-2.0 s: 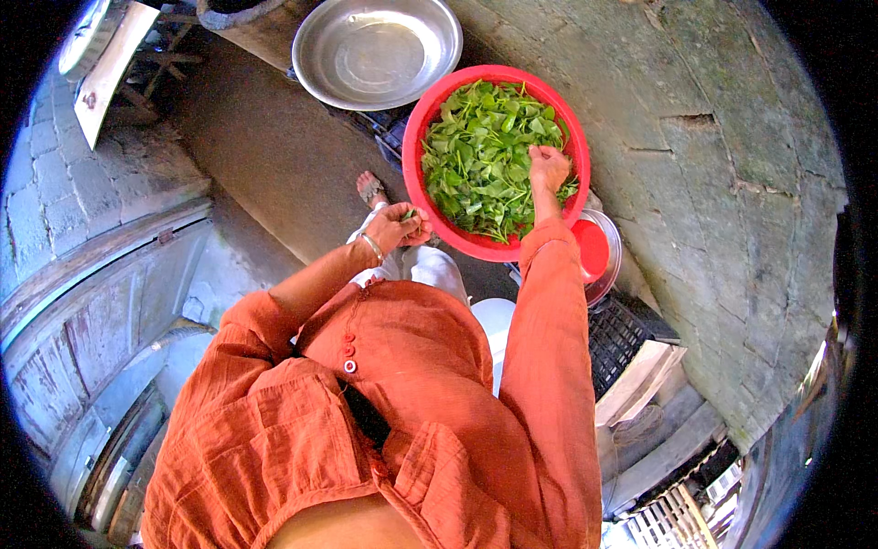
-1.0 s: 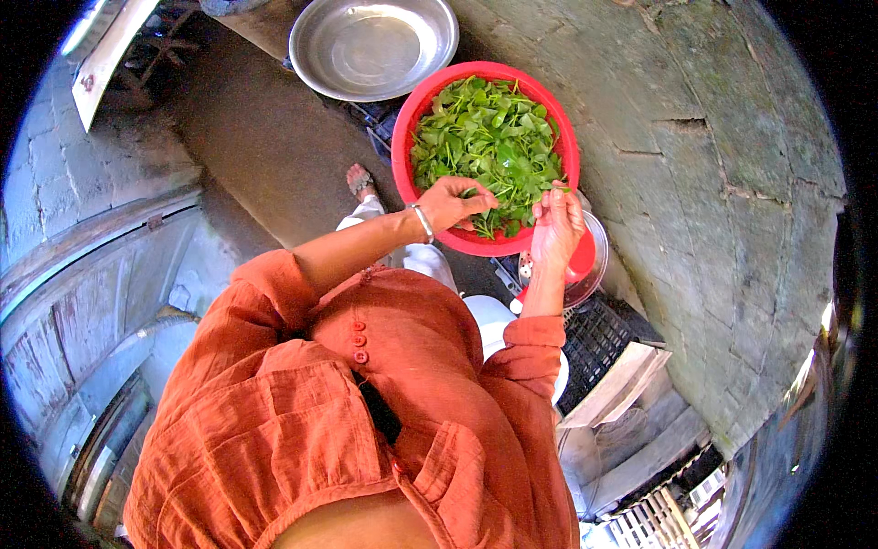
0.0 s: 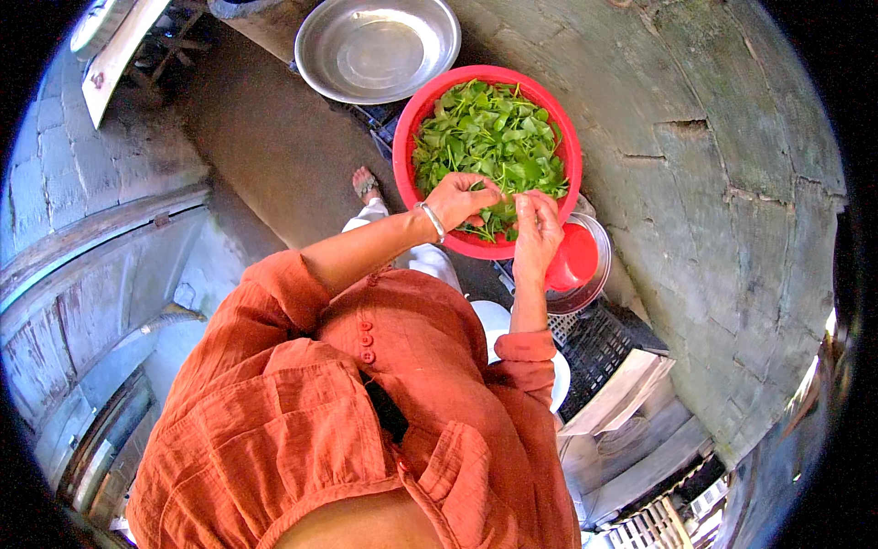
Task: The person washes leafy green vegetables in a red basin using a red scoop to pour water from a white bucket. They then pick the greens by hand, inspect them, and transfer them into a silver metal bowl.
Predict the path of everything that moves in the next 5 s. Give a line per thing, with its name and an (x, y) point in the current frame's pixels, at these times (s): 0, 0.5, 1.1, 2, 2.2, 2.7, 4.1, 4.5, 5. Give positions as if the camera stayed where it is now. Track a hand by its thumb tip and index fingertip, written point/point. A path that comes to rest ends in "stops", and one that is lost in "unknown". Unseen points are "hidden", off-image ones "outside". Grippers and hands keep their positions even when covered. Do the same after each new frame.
small bunch of leaf and stem scraps: (491, 200) (453, 205) (442, 216) (434, 215) (433, 217) (427, 214) (395, 207) stops
left hand: (499, 195)/(501, 200) (464, 189)/(465, 198) (448, 209)/(452, 209) (438, 207)/(442, 213) (436, 209)/(441, 213) (432, 204)/(437, 210) (403, 194)/(408, 201) (397, 196)/(401, 201) (396, 194)/(400, 200)
right hand: (520, 201)/(518, 201) (502, 205)/(507, 205) (465, 199)/(472, 179) (500, 175)/(512, 162) (465, 194)/(469, 175) (472, 191)/(484, 179) (481, 145)/(491, 150) (460, 155)/(468, 144) (481, 138)/(489, 134)

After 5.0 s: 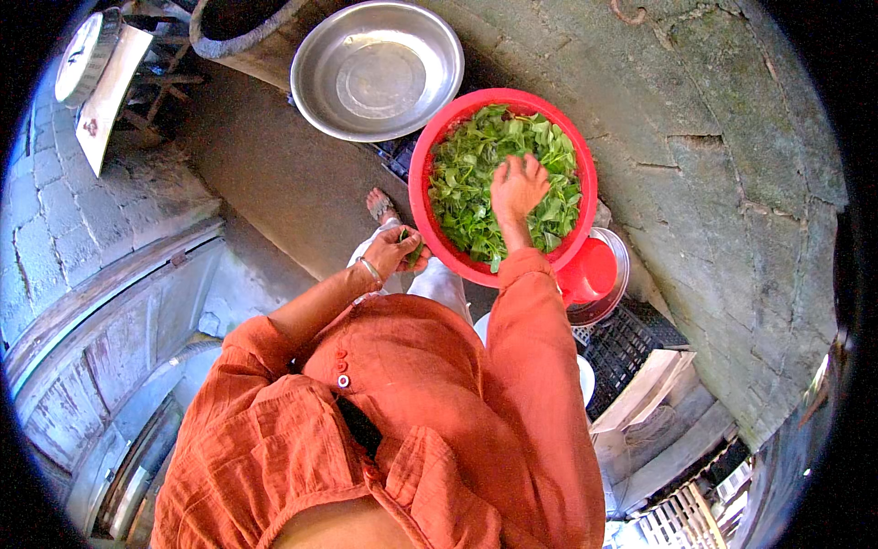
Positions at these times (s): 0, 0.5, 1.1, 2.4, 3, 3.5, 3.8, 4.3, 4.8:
small bunch of leaf and stem scraps: (412, 248) (415, 253) (414, 255) (411, 258) (412, 259) (411, 265) (409, 267) (414, 272) (414, 275)
left hand: (418, 236)/(422, 241) (419, 239)/(424, 243) (419, 243)/(424, 247) (417, 245)/(420, 250) (417, 247)/(421, 253) (419, 251)/(422, 258) (415, 251)/(419, 258) (420, 258)/(424, 265) (419, 259)/(423, 266)
right hand: (498, 167)/(504, 161) (465, 187)/(477, 171) (465, 170)/(474, 156) (480, 188)/(486, 173) (462, 204)/(466, 191) (469, 211)/(467, 193) (476, 203)/(479, 186) (474, 182)/(467, 167) (479, 181)/(469, 164)

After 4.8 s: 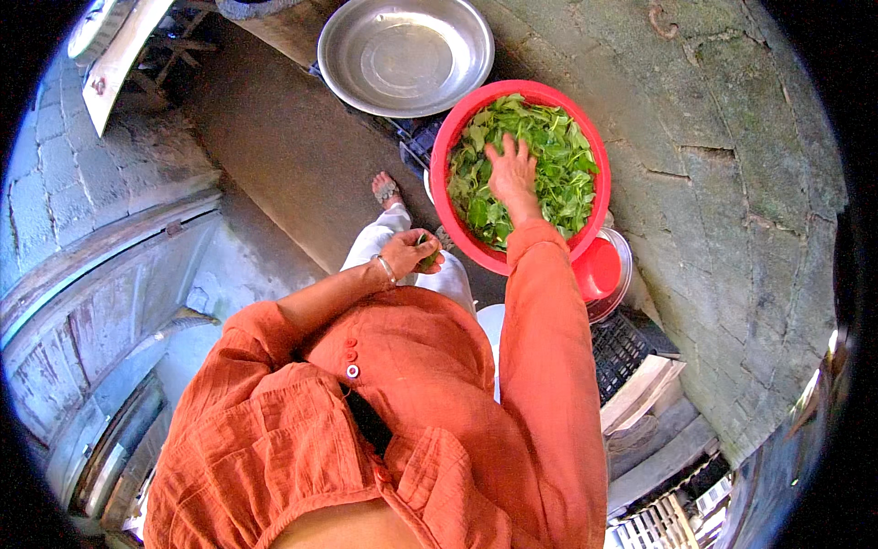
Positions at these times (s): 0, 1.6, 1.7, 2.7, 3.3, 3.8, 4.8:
left hand: (433, 239)/(437, 246) (432, 231)/(435, 238) (432, 230)/(435, 237) (441, 234)/(442, 239) (446, 239)/(446, 245) (444, 243)/(444, 251) (452, 251)/(452, 256)
right hand: (498, 169)/(489, 151) (490, 167)/(496, 147) (509, 160)/(517, 141) (541, 176)/(552, 174) (518, 178)/(530, 163) (501, 189)/(516, 179) (543, 197)/(551, 188)

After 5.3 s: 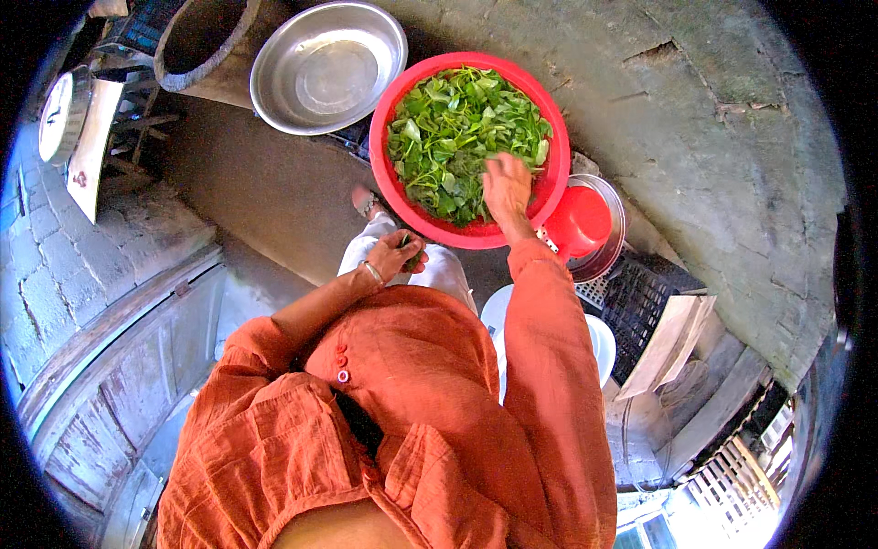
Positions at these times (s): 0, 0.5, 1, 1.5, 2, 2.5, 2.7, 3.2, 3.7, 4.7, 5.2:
right hand: (477, 183)/(479, 167) (474, 191)/(472, 183) (487, 173)/(492, 158) (459, 147)/(466, 128) (475, 179)/(476, 165) (478, 193)/(479, 175) (471, 190)/(470, 176) (473, 203)/(477, 185) (500, 184)/(498, 167) (490, 175)/(498, 160) (465, 201)/(468, 184)

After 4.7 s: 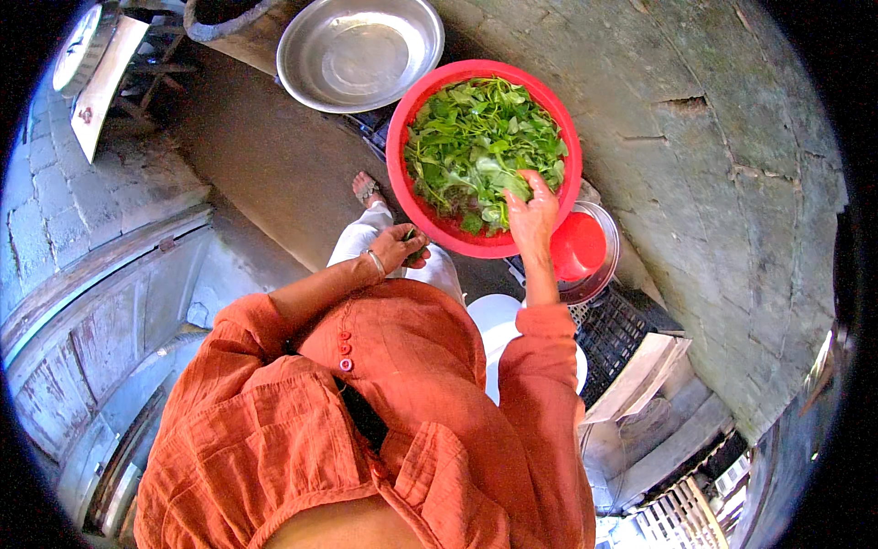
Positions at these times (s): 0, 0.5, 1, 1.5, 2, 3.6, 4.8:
small bunch of leaf and stem scraps: (412, 246) (404, 246) (409, 246) (400, 245) (403, 245) (373, 218) (397, 237)
handful of leafy greens: hidden hidden (504, 196) (483, 185) (474, 194) (356, 45) (356, 45)
left hand: (424, 236)/(425, 243) (417, 235)/(418, 242) (420, 237)/(422, 244) (411, 235)/(413, 241) (416, 235)/(418, 241) (385, 211)/(390, 216) (410, 230)/(414, 234)
right hand: (502, 188)/(513, 175) (468, 207)/(474, 191) (506, 191)/(512, 186) (482, 190)/(489, 173) (456, 203)/(475, 166) (393, 57)/(395, 49) (497, 188)/(501, 179)

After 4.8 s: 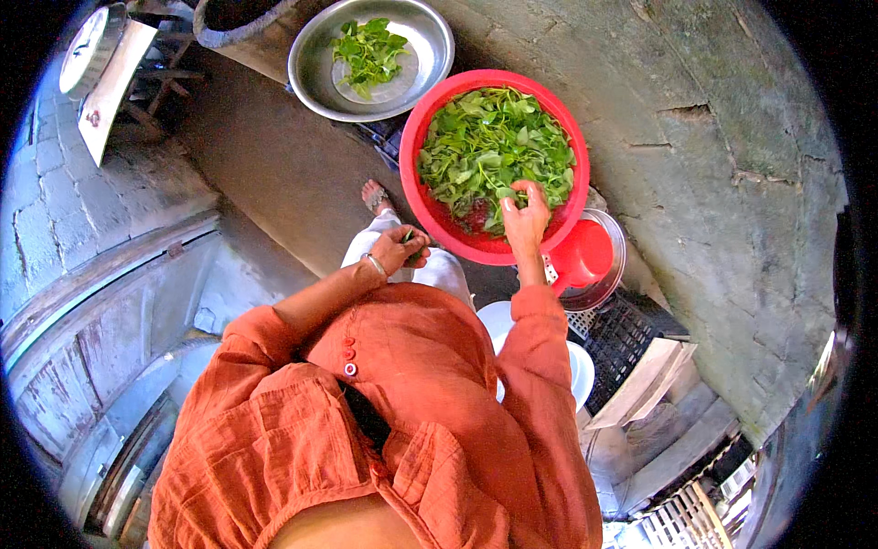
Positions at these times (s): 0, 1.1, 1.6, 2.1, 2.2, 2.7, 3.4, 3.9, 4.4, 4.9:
handful of leafy greens: hidden hidden hidden hidden (492, 205) (476, 195) (433, 36) (376, 61) stops
left hand: (423, 237)/(427, 242) (422, 240)/(425, 245) (427, 238)/(430, 243) (428, 238)/(431, 242) (428, 238)/(430, 242) (426, 238)/(429, 243) (413, 232)/(417, 236) (409, 226)/(413, 231) (422, 236)/(424, 241) (421, 238)/(424, 242)
right hand: (508, 196)/(513, 188) (473, 208)/(473, 192) (471, 214)/(470, 204) (475, 208)/(479, 199) (486, 207)/(496, 198) (475, 196)/(486, 183) (417, 42)/(447, 22) (460, 174)/(468, 161) (475, 203)/(480, 193) (453, 197)/(455, 176)

